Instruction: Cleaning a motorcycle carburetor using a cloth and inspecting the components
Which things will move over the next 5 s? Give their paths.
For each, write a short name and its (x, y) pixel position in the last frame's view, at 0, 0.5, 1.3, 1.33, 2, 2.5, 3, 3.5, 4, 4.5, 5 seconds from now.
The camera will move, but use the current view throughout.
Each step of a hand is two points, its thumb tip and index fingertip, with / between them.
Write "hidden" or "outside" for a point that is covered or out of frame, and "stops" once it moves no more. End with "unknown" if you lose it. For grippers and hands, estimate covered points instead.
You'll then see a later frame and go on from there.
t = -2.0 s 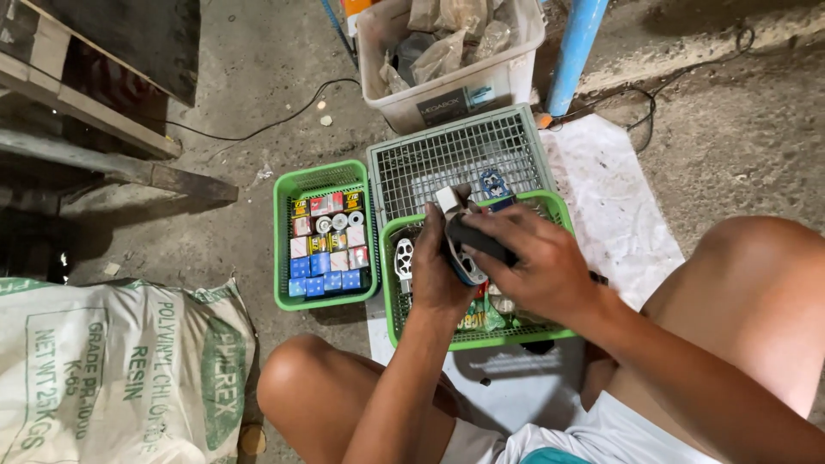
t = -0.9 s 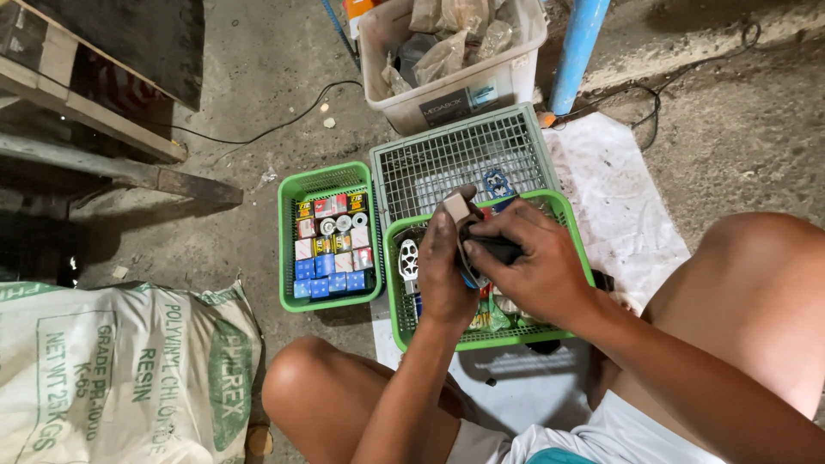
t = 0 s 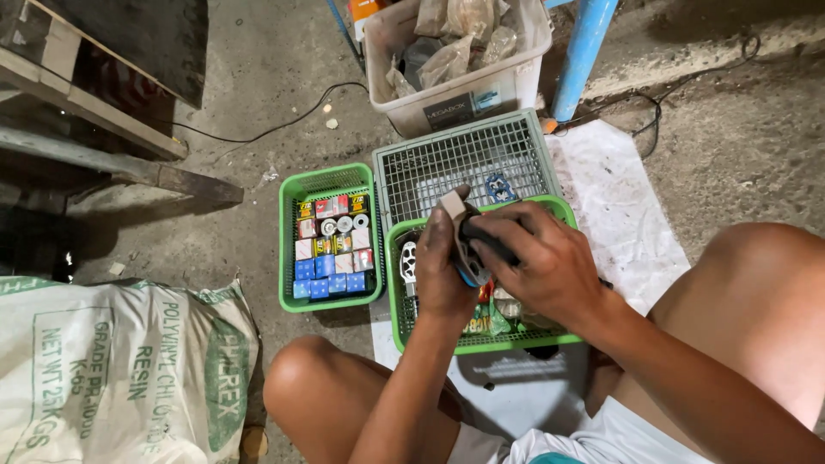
blue and silver metal foot peg: (464, 241) (469, 244) (438, 243) (437, 243) (461, 242) (464, 241) (434, 236) (443, 236) (448, 245) (456, 233) (444, 230)
black cloth: (490, 241) (488, 253) (468, 278) (468, 278) (492, 246) (498, 247) (489, 273) (490, 269) (475, 269) (472, 251) (473, 268)
left hand: (436, 214)/(463, 188) (443, 216)/(472, 191) (405, 213)/(435, 193) (399, 212)/(430, 193) (441, 219)/(465, 197) (446, 218)/(468, 200) (398, 212)/(427, 190) (410, 210)/(439, 192) (424, 222)/(449, 222) (434, 208)/(465, 187) (409, 207)/(442, 184)
right hand: (478, 239)/(476, 221) (473, 257)/(465, 242) (463, 284)/(452, 271) (463, 288)/(451, 276) (468, 243)/(474, 230) (474, 246)/(486, 236) (464, 278)/(475, 264) (468, 267)/(478, 254) (459, 269)/(448, 251) (469, 262)/(459, 240) (456, 277)/(452, 249)

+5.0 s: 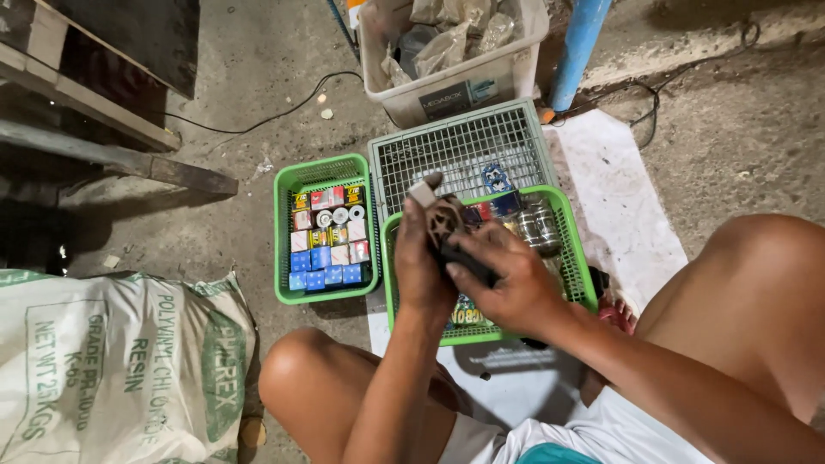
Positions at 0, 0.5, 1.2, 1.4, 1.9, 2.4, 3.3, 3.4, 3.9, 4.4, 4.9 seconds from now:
blue and silver metal foot peg: (440, 223) (426, 218) (433, 210) (430, 213) (441, 214) (489, 226) (469, 231) (468, 230) (461, 218) (479, 220) (493, 229)
black cloth: (469, 262) (484, 257) (492, 249) (493, 251) (491, 251) (530, 215) (531, 220) (527, 229) (495, 239) (535, 214) (542, 215)
left hand: (404, 199)/(438, 175) (394, 203)/(414, 190) (394, 197)/(425, 189) (398, 201)/(431, 184) (408, 208)/(444, 191) (489, 241)/(492, 194) (425, 206)/(461, 185) (423, 206)/(460, 184) (432, 212)/(442, 182) (476, 231)/(473, 184) (503, 256)/(494, 200)
right hand: (452, 270)/(448, 242) (459, 262)/(460, 238) (465, 248)/(476, 237) (462, 256)/(469, 242) (464, 250)/(472, 239) (491, 207)/(508, 200) (503, 217)/(507, 204) (501, 226)/(501, 212) (483, 251)/(470, 236) (530, 198)/(533, 184) (514, 226)/(513, 197)

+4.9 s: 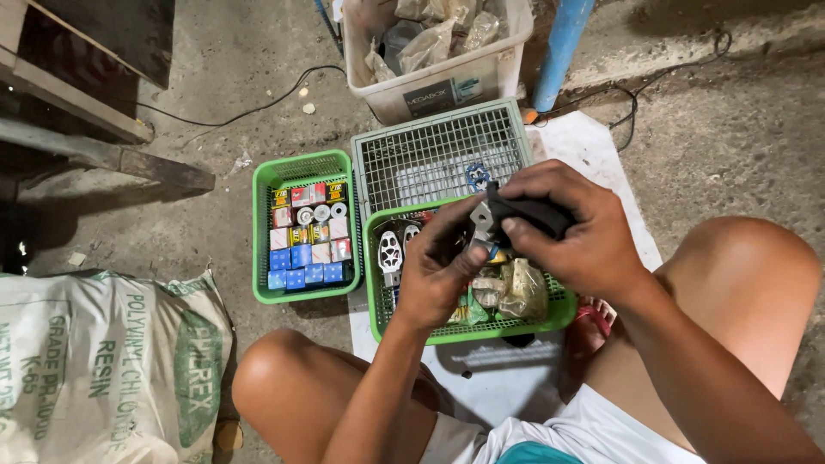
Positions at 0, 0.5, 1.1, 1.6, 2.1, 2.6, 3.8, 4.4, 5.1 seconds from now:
blue and silver metal foot peg: (482, 228) (487, 234) (476, 225) (487, 240) (477, 228) (486, 235) (455, 251) (463, 309) (458, 318)
blue and silver metal foot peg: (477, 177) (477, 177) (477, 177) (477, 177) (477, 177) (477, 177) (477, 177) (477, 177) (459, 160)
black cloth: (531, 215) (530, 225) (520, 241) (530, 245) (522, 239) (526, 243) (526, 276) (491, 292) (477, 179)
left hand: (491, 255)/(483, 199) (497, 260)/(489, 204) (486, 249)/(476, 193) (491, 269)/(487, 217) (480, 251)/(475, 199) (494, 261)/(485, 207) (448, 280)/(435, 238) (435, 310)/(439, 300) (457, 195)/(453, 198)
right hand: (503, 226)/(503, 196) (502, 228)/(504, 205) (499, 241)/(498, 222) (506, 234)/(489, 205) (487, 248)/(495, 219) (512, 216)/(511, 212) (494, 239)/(490, 231) (487, 312)/(488, 303) (470, 156)/(486, 161)

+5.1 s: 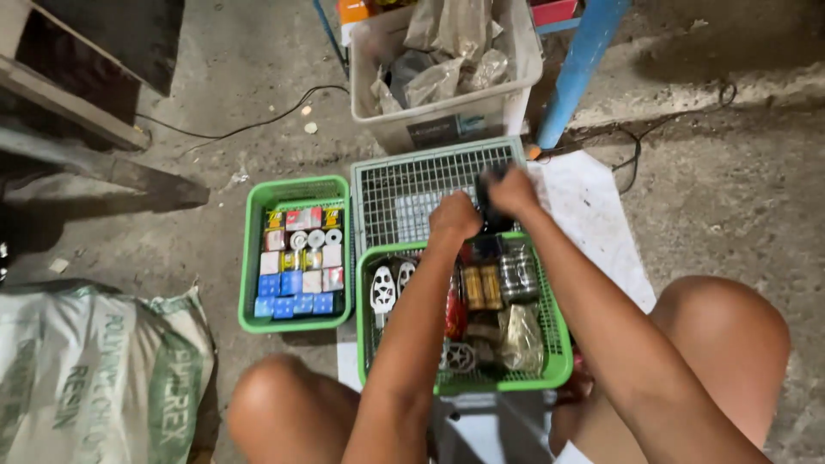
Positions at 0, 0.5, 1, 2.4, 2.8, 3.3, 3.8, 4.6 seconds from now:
blue and silver metal foot peg: (478, 185) (465, 170) (472, 230) (491, 326) (482, 314) (480, 309) (498, 314) (489, 298)
black cloth: (491, 197) (488, 183) (547, 178) (487, 278) (530, 253) (498, 281) (523, 301) (525, 297)
left hand: (470, 214)/(465, 216) (467, 183)/(462, 185) (448, 195)/(457, 194) (469, 297)/(472, 242) (448, 275)/(473, 239) (445, 275)/(460, 235) (490, 300)/(481, 240) (489, 296)/(466, 227)
right hand: (485, 174)/(501, 179) (479, 177)/(485, 176) (551, 143)/(547, 138) (482, 281)/(483, 275) (529, 243)/(534, 240) (494, 281)/(478, 267) (497, 279)/(501, 257) (515, 250)/(503, 238)

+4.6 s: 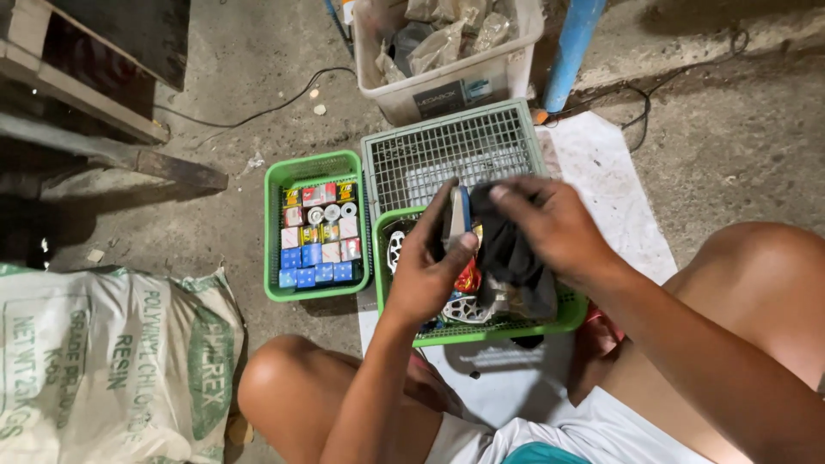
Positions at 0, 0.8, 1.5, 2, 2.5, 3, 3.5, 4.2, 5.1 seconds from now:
blue and silver metal foot peg: (460, 219) (469, 229) (492, 237) (479, 239) (457, 222) (460, 214) (450, 221) (457, 218) (441, 227)
black cloth: (509, 242) (504, 220) (525, 198) (526, 204) (510, 211) (478, 232) (477, 228) (485, 230) (479, 261)
left hand: (473, 241)/(450, 180) (483, 260)/(462, 187) (499, 278)/(484, 197) (509, 270)/(474, 201) (468, 223)/(452, 196) (444, 213)/(456, 190) (436, 218)/(449, 202) (447, 215)/(459, 202) (433, 230)/(440, 209)
right hand: (497, 198)/(486, 189) (474, 221)/(469, 178) (495, 186)/(502, 210) (494, 196)/(496, 209) (518, 187)/(505, 174) (470, 244)/(465, 231) (470, 229)/(470, 212) (479, 233)/(492, 215) (464, 269)/(450, 263)

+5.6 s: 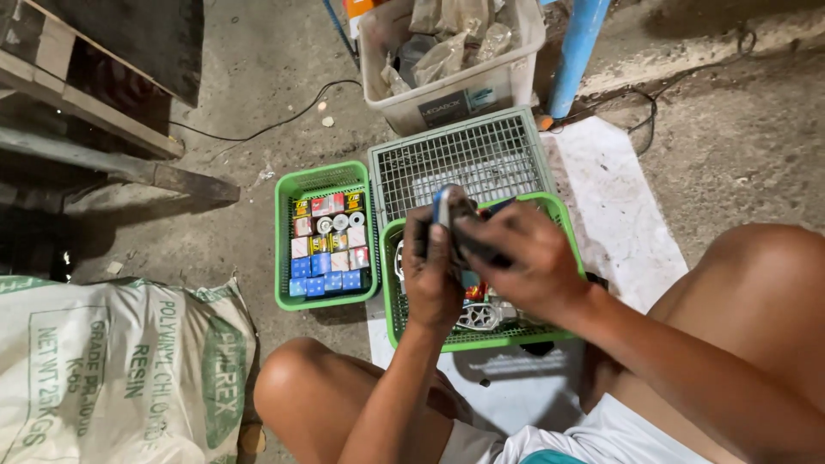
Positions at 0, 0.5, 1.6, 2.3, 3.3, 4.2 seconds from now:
blue and silver metal foot peg: (447, 224) (451, 225) (462, 220) (463, 225) (464, 218) (475, 222)
black cloth: (478, 242) (484, 243) (497, 229) (502, 221) (500, 232) (500, 228)
left hand: (435, 225)/(451, 213) (438, 225)/(446, 196) (457, 228)/(460, 184) (443, 224)/(452, 184) (457, 227)/(461, 181) (464, 224)/(474, 187)
right hand: (468, 249)/(462, 226) (471, 245)/(473, 226) (483, 221)/(484, 206) (479, 225)/(474, 208) (489, 236)/(474, 217) (503, 237)/(492, 228)

